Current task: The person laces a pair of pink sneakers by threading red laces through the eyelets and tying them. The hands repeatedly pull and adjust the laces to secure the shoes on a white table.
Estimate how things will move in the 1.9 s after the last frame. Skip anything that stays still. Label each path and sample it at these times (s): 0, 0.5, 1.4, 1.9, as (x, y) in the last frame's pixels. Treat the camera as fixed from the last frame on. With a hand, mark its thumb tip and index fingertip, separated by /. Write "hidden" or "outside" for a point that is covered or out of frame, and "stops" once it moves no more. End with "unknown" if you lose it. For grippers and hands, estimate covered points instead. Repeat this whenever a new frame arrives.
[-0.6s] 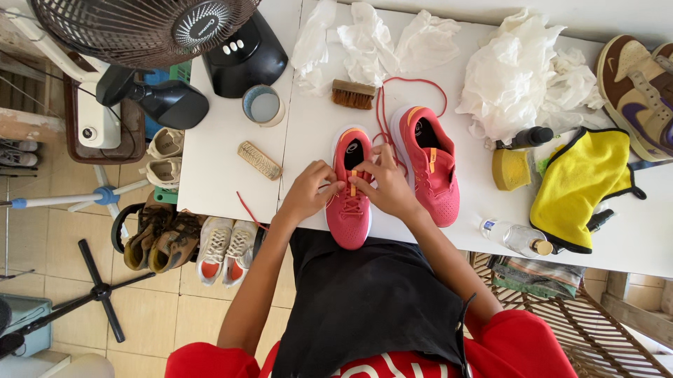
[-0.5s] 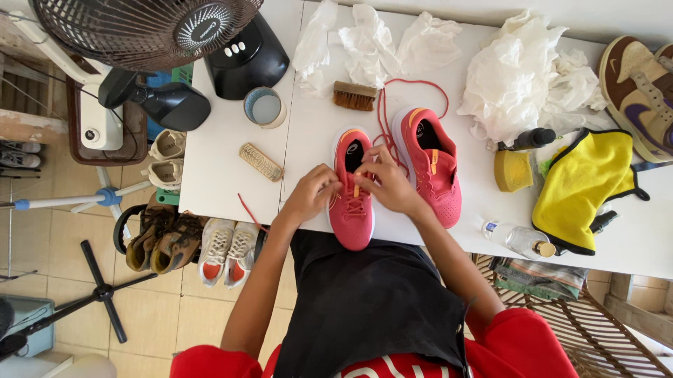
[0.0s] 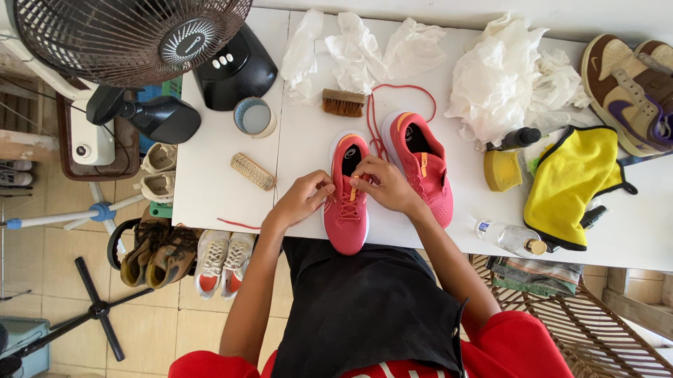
red shoelace: (347, 205) (349, 207) (376, 181) (384, 197)
left hand: (335, 187)/(334, 191) (298, 220)/(296, 234) (409, 159)/(394, 135) (426, 177)/(415, 155)
right hand: (350, 183)/(351, 182) (367, 206)/(366, 202) (455, 128)/(470, 112) (457, 136)/(472, 136)

